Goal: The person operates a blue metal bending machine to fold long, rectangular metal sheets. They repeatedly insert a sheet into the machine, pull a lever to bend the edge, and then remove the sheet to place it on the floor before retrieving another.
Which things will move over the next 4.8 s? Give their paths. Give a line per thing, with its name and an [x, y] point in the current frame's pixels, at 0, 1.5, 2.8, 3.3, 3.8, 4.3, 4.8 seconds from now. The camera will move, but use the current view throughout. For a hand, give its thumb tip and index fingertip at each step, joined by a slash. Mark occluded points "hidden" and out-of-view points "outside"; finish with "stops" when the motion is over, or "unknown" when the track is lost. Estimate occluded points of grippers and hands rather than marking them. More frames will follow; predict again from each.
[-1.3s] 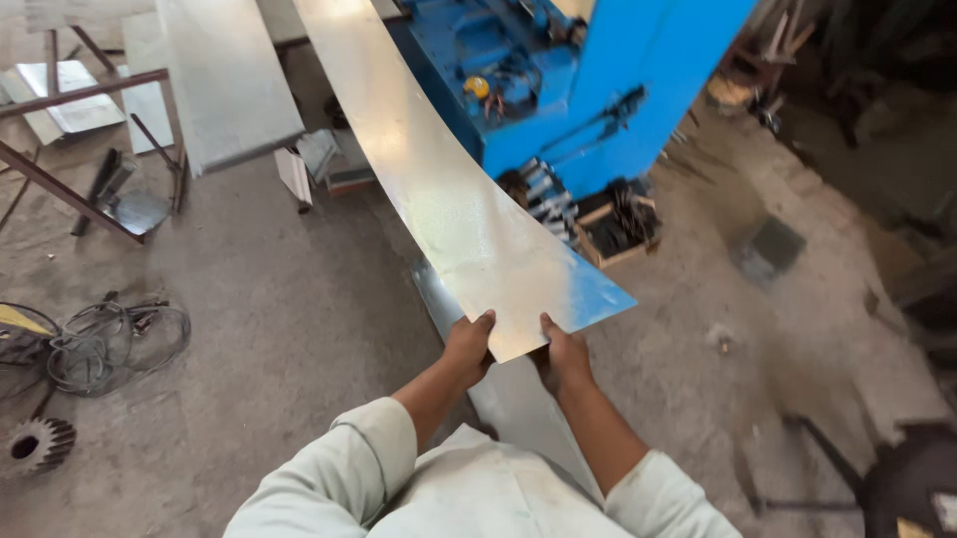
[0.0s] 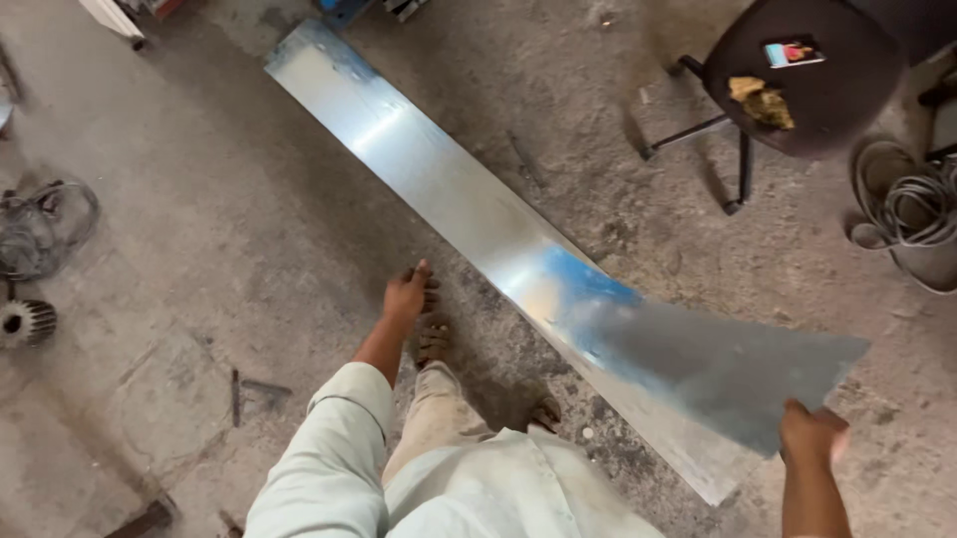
long galvanized metal sheet: [531, 269] [519, 199] stops
left hand: [422, 261]/[432, 272] [400, 305]/[399, 310] [324, 238]/[322, 249] [230, 108]/[238, 123] [188, 50]/[203, 62] [210, 26]/[221, 41] outside
right hand: [780, 390]/[799, 403] [642, 346]/[648, 325] [484, 152]/[483, 145] [398, 70]/[399, 62] [395, 48]/[401, 46] [410, 13]/[413, 19] outside

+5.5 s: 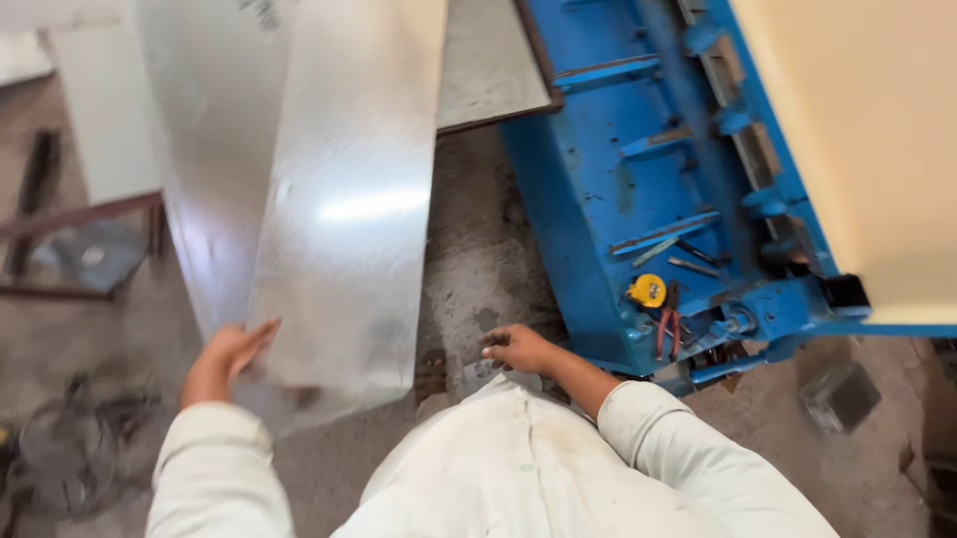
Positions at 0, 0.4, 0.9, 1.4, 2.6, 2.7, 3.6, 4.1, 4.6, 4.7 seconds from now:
long galvanized metal sheet: [356, 157] [365, 88] [502, 34] [559, 37] [590, 88] [585, 90] stops
left hand: [279, 322]/[255, 337] [325, 343]/[307, 367] [511, 279]/[501, 287] [606, 239]/[598, 241] [657, 248]/[642, 253] [652, 249]/[638, 252] stops
right hand: [483, 352]/[479, 343] [552, 335]/[547, 324] [694, 355]/[688, 346] [734, 321]/[726, 313] [734, 272]/[743, 281] [733, 275]/[740, 282] [740, 276]/[748, 286] stops

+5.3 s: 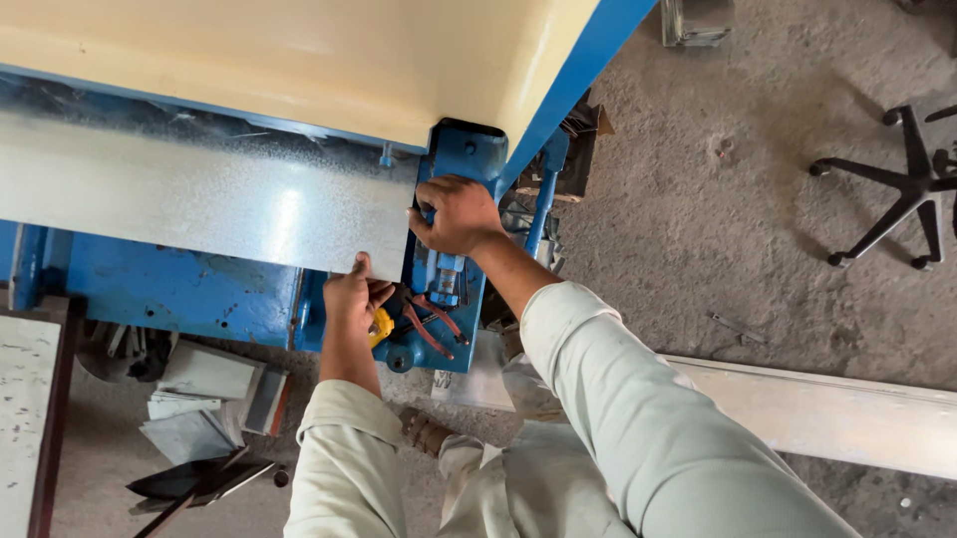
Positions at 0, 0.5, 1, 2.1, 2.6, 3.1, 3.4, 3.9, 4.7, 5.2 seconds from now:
left hand: [362, 254]/[372, 266] [367, 256]/[372, 270] [369, 257]/[370, 277] [363, 256]/[368, 274] [399, 273]/[362, 213] [412, 280]/[378, 201] [411, 272]/[378, 207] [412, 272]/[378, 220] stops

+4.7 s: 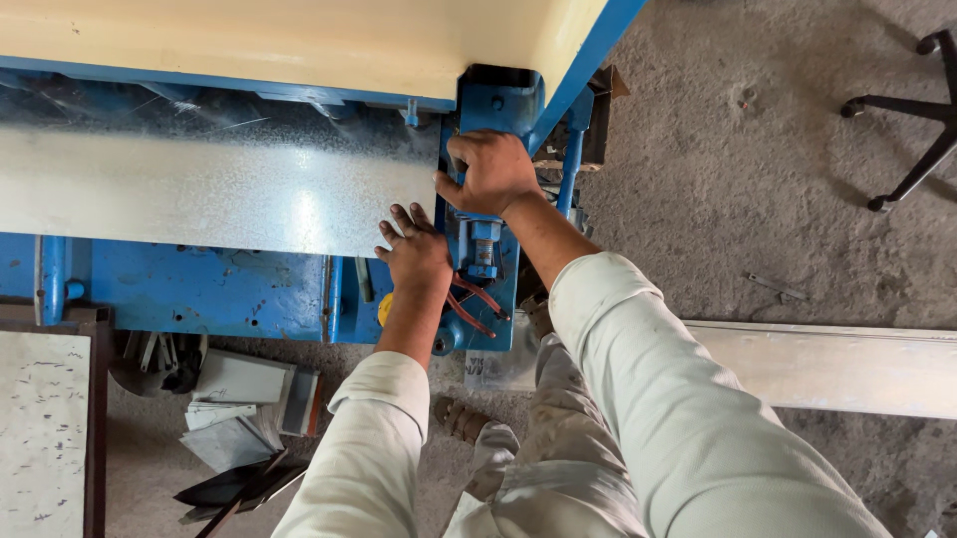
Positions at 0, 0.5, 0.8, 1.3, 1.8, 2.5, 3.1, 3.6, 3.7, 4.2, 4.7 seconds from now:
left hand: [442, 255]/[409, 203] [446, 254]/[410, 203] [446, 256]/[410, 204] [443, 245]/[411, 205] [441, 240]/[411, 205] [443, 237]/[411, 206] [443, 233]/[412, 205] [439, 235]/[413, 204] [440, 235]/[413, 204] [394, 250]/[392, 255] [418, 250]/[424, 253]

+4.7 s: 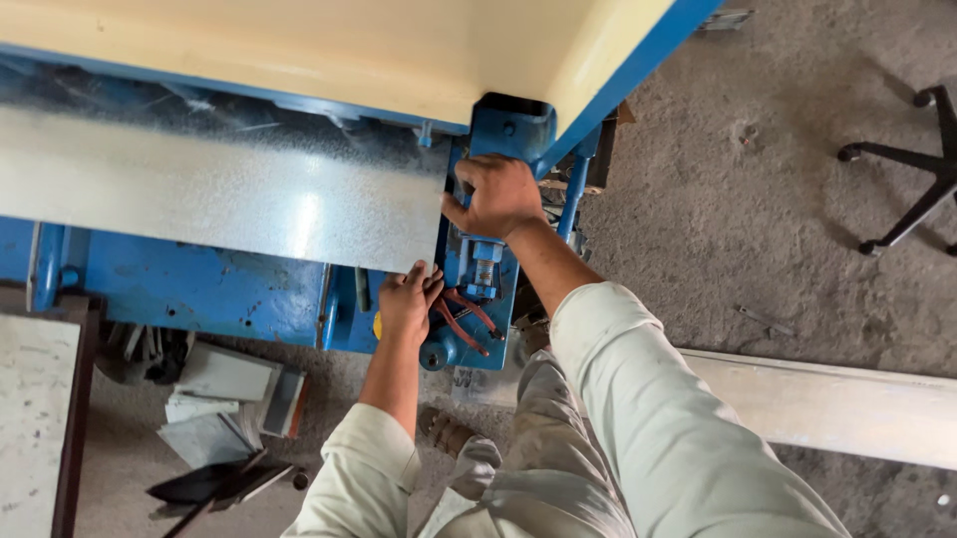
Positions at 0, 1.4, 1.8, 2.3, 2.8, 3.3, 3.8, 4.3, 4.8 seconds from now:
long galvanized metal sheet: [209, 172] [218, 204] [219, 200] [219, 195] [189, 191] [208, 173] [243, 180] stops

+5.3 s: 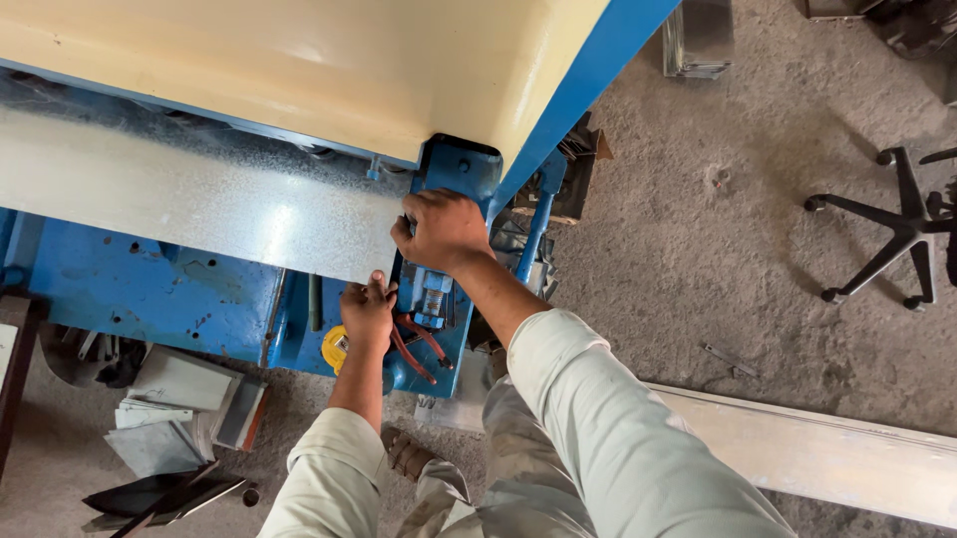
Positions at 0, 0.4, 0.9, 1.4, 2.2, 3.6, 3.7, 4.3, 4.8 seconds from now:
long galvanized metal sheet: [179, 182] [164, 177] [30, 237] outside outside outside outside outside outside
left hand: [378, 273]/[382, 280] [372, 266]/[370, 280] [332, 350]/[340, 350] [301, 517]/[311, 500] outside outside outside outside outside
right hand: [402, 220]/[415, 221] [397, 227]/[414, 227] [401, 235]/[418, 239] [425, 274]/[441, 280] [506, 534]/[491, 522] outside outside outside outside

